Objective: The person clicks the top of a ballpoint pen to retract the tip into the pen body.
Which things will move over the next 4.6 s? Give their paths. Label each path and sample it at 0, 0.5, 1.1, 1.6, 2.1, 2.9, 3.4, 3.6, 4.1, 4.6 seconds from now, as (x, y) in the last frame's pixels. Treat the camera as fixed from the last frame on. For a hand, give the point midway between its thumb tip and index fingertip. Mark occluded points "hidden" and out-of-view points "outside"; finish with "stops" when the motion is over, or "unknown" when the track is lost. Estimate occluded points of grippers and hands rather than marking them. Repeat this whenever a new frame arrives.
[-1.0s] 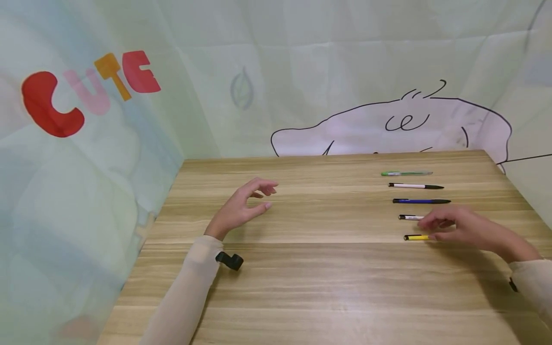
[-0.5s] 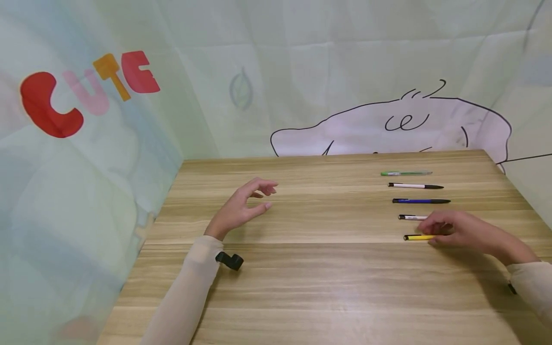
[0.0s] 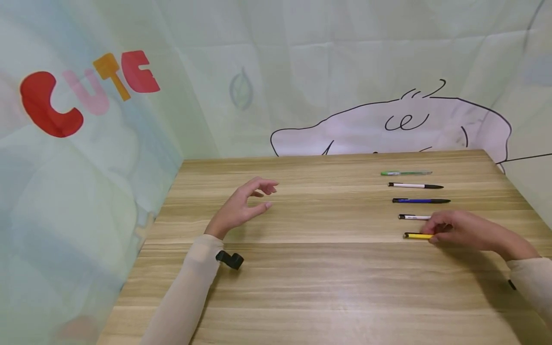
yellow and black ballpoint pen: (429, 237) (426, 225) (409, 210) (392, 194) (369, 188) (350, 180) (344, 178) (342, 177) (337, 174) (336, 174)
left hand: (265, 193) (268, 192) (277, 187) (289, 181) (300, 177) (317, 172) (324, 171) (326, 169) stops
right hand: (413, 238) (413, 226) (396, 213) (379, 198) (356, 189) (338, 181) (331, 178) (327, 177) (323, 175) (321, 174)

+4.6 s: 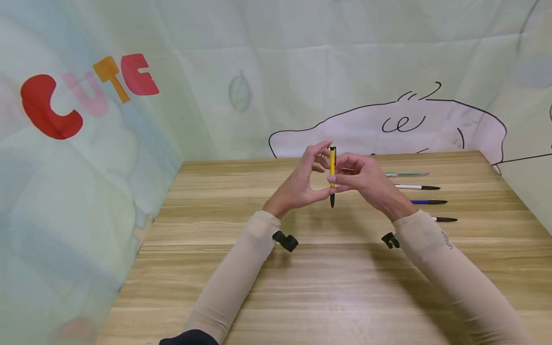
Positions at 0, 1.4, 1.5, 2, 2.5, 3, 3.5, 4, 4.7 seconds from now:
yellow and black ballpoint pen: (333, 175) (330, 174) (331, 174) (334, 176) (357, 188) (384, 199) (409, 215) (426, 231) (431, 240)
left hand: (324, 168) (322, 168) (322, 169) (316, 168) (297, 172) (283, 176) (272, 178) (264, 179) (258, 180)
right hand: (319, 175) (316, 171) (316, 171) (319, 173) (343, 187) (370, 201) (394, 216) (411, 231) (416, 241)

